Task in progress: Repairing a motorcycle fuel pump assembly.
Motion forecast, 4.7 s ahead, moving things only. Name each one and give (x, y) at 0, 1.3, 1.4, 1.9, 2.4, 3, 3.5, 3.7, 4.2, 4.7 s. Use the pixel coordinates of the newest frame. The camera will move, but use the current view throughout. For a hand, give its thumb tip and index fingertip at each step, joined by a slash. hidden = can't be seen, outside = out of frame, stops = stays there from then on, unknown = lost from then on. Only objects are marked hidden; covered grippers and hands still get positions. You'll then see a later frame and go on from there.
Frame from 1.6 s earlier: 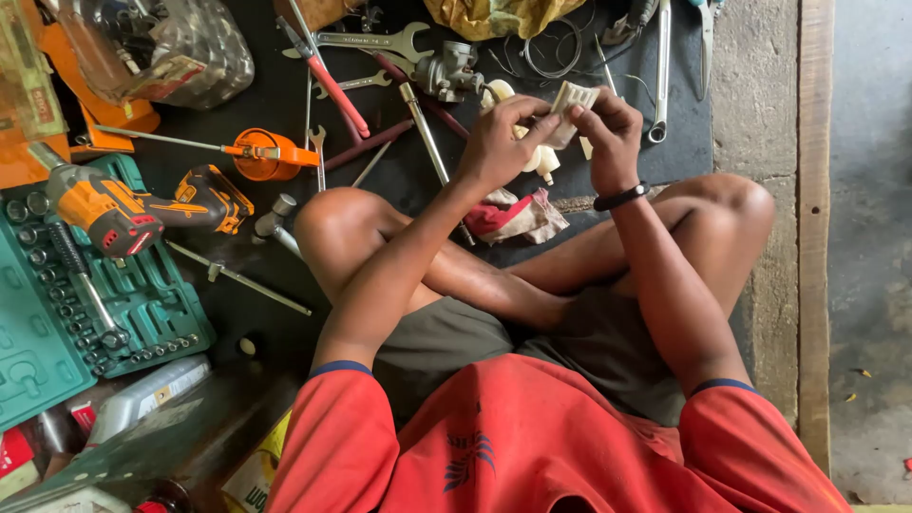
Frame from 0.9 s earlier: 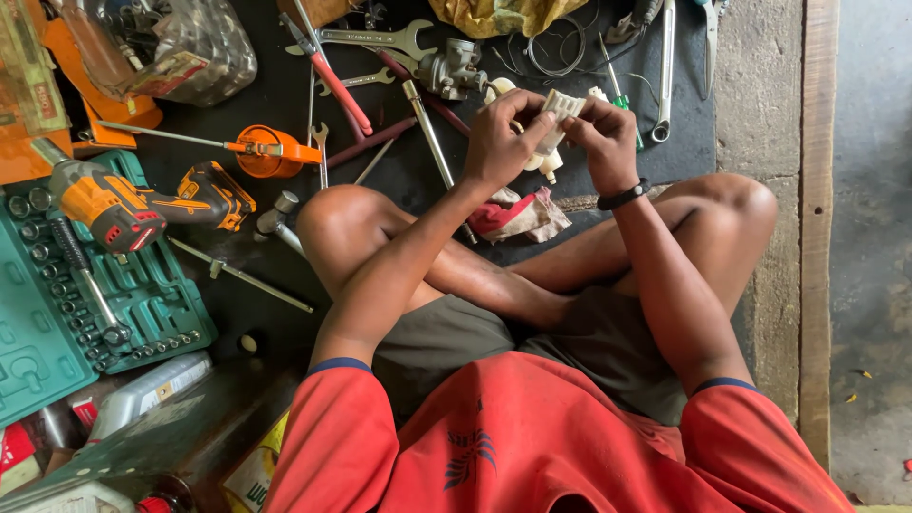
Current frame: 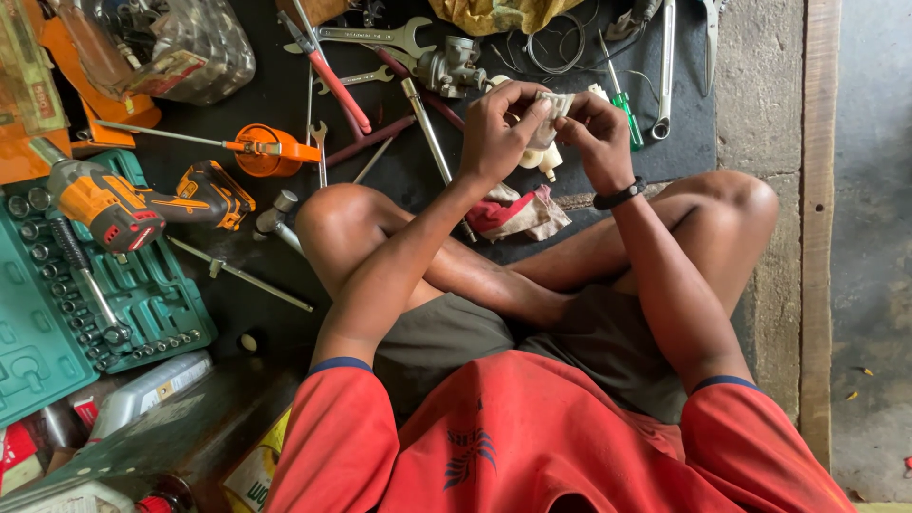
white mesh fuel strainer: (549, 114) (550, 87) (546, 81) (558, 85) (556, 85) (555, 80) (561, 87) (558, 92) (554, 88) (548, 87)
right hand: (559, 119)/(560, 118) (569, 111)/(564, 104) (569, 110)/(564, 105) (573, 111)/(566, 108) (573, 111)/(564, 111) (567, 113)/(562, 108) (566, 105)/(565, 95) (562, 112)/(563, 102) (557, 111)/(557, 99) (553, 110)/(557, 96)

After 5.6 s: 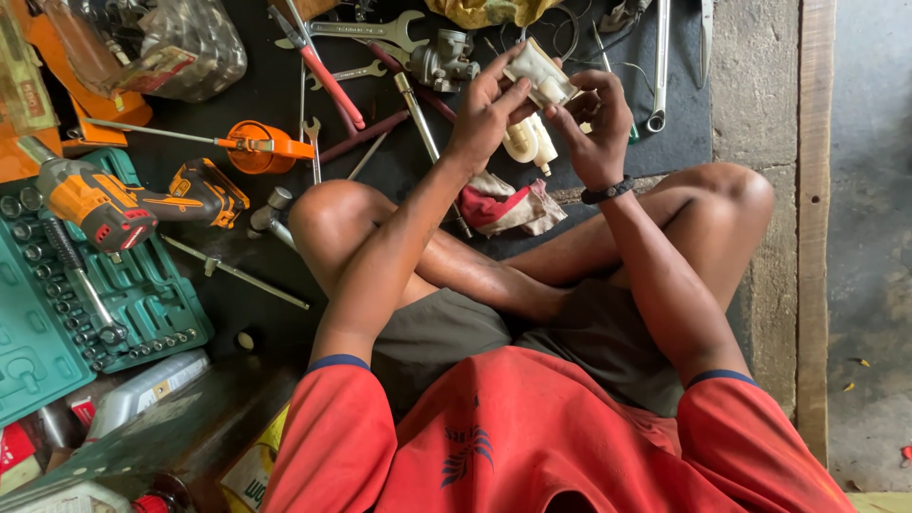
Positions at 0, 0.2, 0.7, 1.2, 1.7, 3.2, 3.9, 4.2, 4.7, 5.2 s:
white mesh fuel strainer: (542, 76) (538, 89) (538, 94) (534, 90) (535, 92) (544, 74) (566, 65) (552, 96) stops
left hand: (525, 82)/(527, 42) (522, 82)/(517, 51) (527, 84)/(536, 66) (522, 80)/(525, 52) (520, 81)/(528, 56) (530, 78)/(516, 33) (449, 38)/(447, 39) (469, 82)/(475, 45) (466, 75)/(465, 70) (513, 157)/(528, 82)
right hand: (547, 107)/(575, 81) (532, 131)/(553, 91) (535, 121)/(553, 93) (534, 122)/(549, 89) (533, 124)/(547, 89) (564, 95)/(560, 77) (587, 74)/(599, 67) (574, 90)/(593, 78) (558, 104)/(566, 93) (543, 182)/(581, 134)

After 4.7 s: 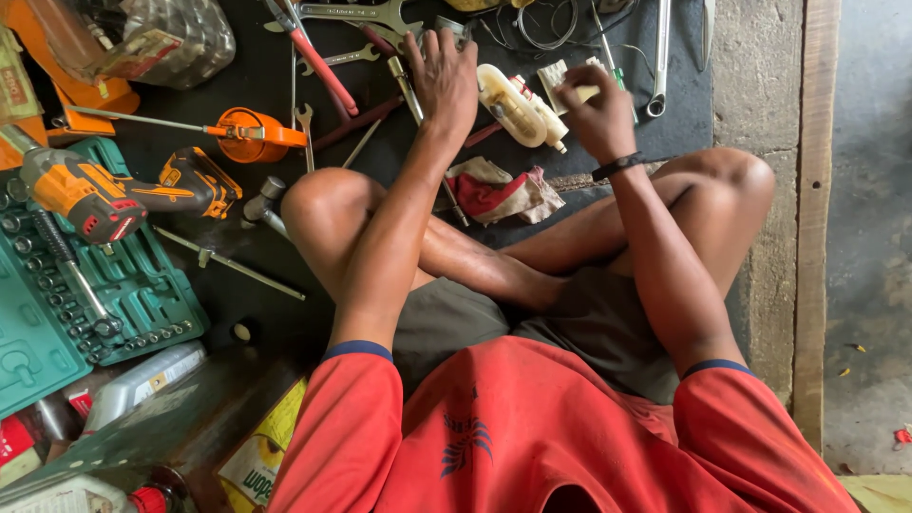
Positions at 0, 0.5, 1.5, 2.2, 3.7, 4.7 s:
cream plastic fuel pump assembly: (519, 107) (530, 105) (572, 81) (539, 130) (459, 70) (459, 67)
left hand: (464, 59)/(464, 53) (513, 142)/(528, 66) (501, 84)/(520, 18) (537, 75)/(562, 79) (432, 13)/(461, 23) (452, 18)/(466, 29)
right hand: (559, 87)/(567, 77) (543, 168)/(582, 119) (568, 90)/(581, 63) (559, 86)/(555, 63) (538, 115)/(538, 94) (520, 127)/(507, 105)

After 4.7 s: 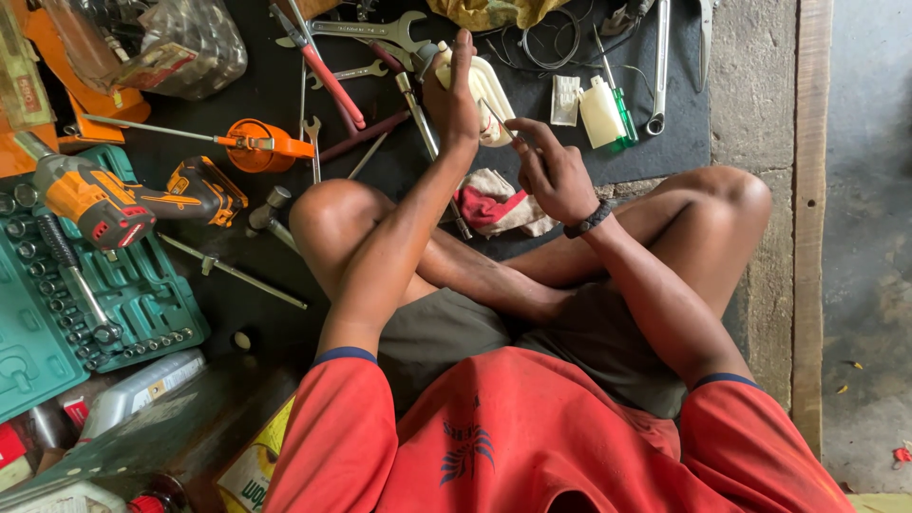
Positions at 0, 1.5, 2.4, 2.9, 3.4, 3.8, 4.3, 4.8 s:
cream plastic fuel pump assembly: (482, 97) (481, 94) (492, 110) (492, 111) (490, 112) (489, 110) (511, 136) (524, 147)
thin metal screwdriver bit: (496, 118) (507, 130) (517, 137) (515, 133) (510, 130) (505, 126) (535, 141) (536, 147)
left hand: (459, 39)/(472, 50) (454, 67)/(470, 60) (493, 84)/(485, 79) (485, 77)/(482, 78) (467, 69)/(475, 69) (470, 63)/(473, 63) (511, 69)/(493, 86) (502, 105)/(522, 119)
right hand: (523, 145)/(511, 123) (521, 147)/(507, 121) (532, 150)/(516, 132) (535, 143)/(517, 123) (530, 150)/(516, 130) (525, 147)/(509, 122) (547, 146)/(525, 130) (550, 162)/(544, 148)

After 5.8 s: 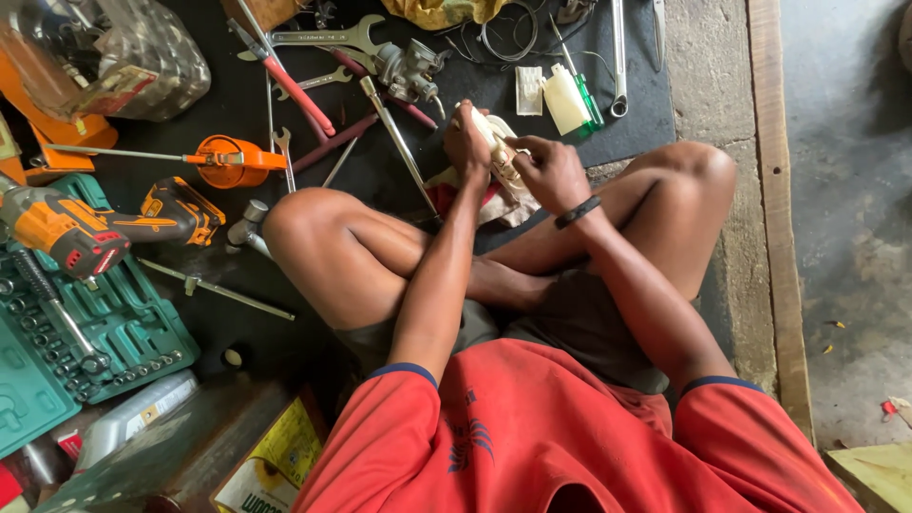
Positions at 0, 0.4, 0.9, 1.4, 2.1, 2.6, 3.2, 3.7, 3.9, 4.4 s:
cream plastic fuel pump assembly: (497, 150) (503, 152) (500, 141) (498, 146) (499, 152) (506, 152) (511, 182) (524, 184) stops
thin metal screwdriver bit: (506, 145) (512, 144) (517, 148) (523, 152) (508, 148) (514, 155) (530, 168) (541, 173) (540, 173) hidden
left hand: (462, 100)/(486, 112) (472, 102)/(496, 110) (482, 112)/(506, 116) (469, 111)/(484, 114) (467, 89)/(492, 96) (470, 110)/(492, 94) (507, 113)/(501, 130) (509, 120)/(509, 124) (506, 123)/(509, 132) (506, 142)/(507, 126)
right hand: (520, 153)/(511, 137) (531, 156)/(519, 139) (517, 151)/(514, 133) (537, 160)/(525, 143) (524, 165)/(515, 143) (524, 169)/(517, 151) (540, 172)/(530, 165) (550, 177)/(542, 169) (551, 177)/(545, 167) (539, 180)/(536, 169)

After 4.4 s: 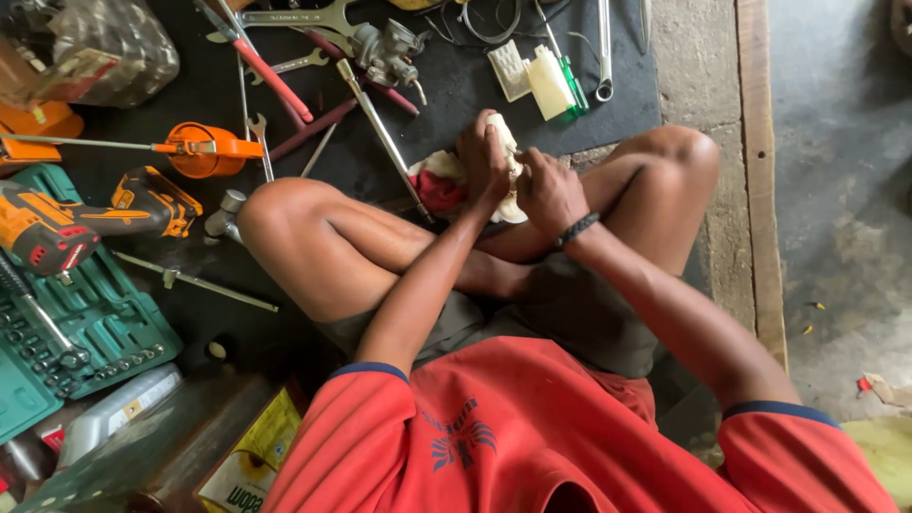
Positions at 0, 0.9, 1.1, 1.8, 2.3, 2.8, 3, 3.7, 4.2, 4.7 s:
thin metal screwdriver bit: hidden hidden hidden (545, 153) (551, 125) (536, 133) (523, 142) (527, 171) (518, 159) (515, 160)
left hand: (490, 129)/(492, 111) (493, 131)/(492, 113) (494, 130)/(492, 112) (479, 127)/(473, 109) (493, 111)/(472, 97) (487, 107)/(476, 97) (487, 104)/(479, 93) (467, 105)/(472, 108) stops
right hand: (523, 168)/(521, 157) (513, 159)/(524, 150) (513, 150)/(525, 150) (536, 164)/(545, 148) (542, 138)/(541, 136) (530, 146)/(529, 144) (526, 157)/(530, 144) (519, 175)/(520, 151) (524, 164)/(521, 149) (522, 173)/(520, 157)

